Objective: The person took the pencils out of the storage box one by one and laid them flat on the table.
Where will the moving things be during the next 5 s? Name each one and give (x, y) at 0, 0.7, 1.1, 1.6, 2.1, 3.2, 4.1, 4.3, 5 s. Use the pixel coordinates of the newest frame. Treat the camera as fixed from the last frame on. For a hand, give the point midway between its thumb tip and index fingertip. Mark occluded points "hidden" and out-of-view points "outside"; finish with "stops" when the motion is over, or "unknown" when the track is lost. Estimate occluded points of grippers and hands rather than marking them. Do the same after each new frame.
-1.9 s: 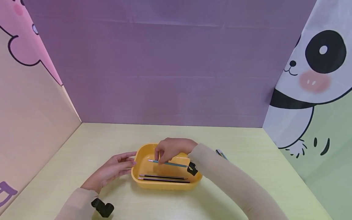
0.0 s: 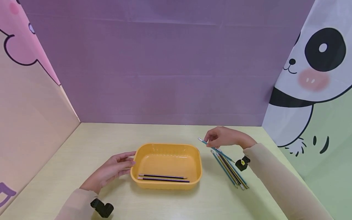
light blue pencil: (217, 151) (229, 157) (233, 160) (235, 164) stops
right hand: (201, 144) (215, 150) (219, 153) (221, 155) (222, 153) (210, 147) (189, 145) (184, 145) (165, 154)

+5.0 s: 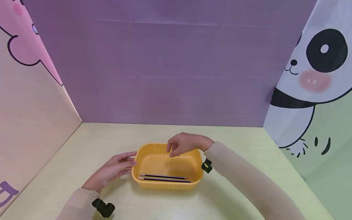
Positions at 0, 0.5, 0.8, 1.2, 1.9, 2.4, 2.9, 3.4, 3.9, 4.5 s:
black striped pencil: (164, 177) (164, 177) (164, 177) (164, 177) (164, 178) (164, 177) (164, 172) (168, 164) (174, 159) (189, 155)
right hand: (165, 154) (157, 161) (155, 167) (151, 174) (152, 176) (152, 176) (152, 171) (156, 163) (163, 158) (177, 152)

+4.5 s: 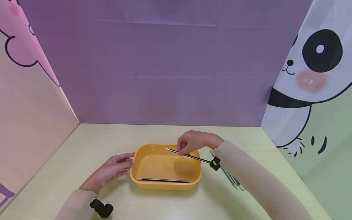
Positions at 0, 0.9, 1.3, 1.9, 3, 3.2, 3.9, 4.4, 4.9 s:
black striped pencil: (188, 155) (211, 157) (218, 162) (220, 166) (219, 169) stops
right hand: (175, 153) (197, 151) (205, 155) (207, 158) (206, 153) (203, 151) (193, 145) (182, 146) (171, 149)

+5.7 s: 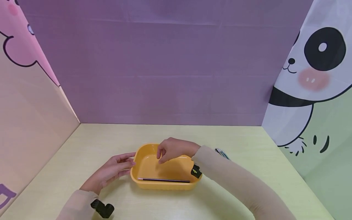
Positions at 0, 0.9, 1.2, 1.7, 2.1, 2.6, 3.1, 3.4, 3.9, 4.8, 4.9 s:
dark blue striped pencil: (164, 180) (164, 180) (164, 180) (164, 178) (164, 177) (164, 172) (167, 164) (174, 158) (192, 154) (223, 158) (225, 159)
right hand: (155, 161) (148, 176) (150, 178) (151, 178) (150, 175) (151, 171) (155, 163) (162, 157) (178, 151) (206, 151) (209, 151)

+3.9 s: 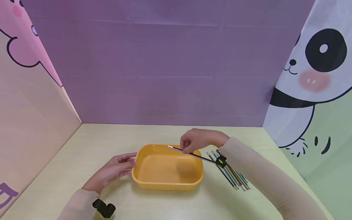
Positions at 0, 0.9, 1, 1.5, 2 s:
dark blue striped pencil: (193, 155) (224, 159) (226, 160) (237, 163) (242, 166)
right hand: (179, 151) (207, 151) (210, 152) (221, 153) (226, 156)

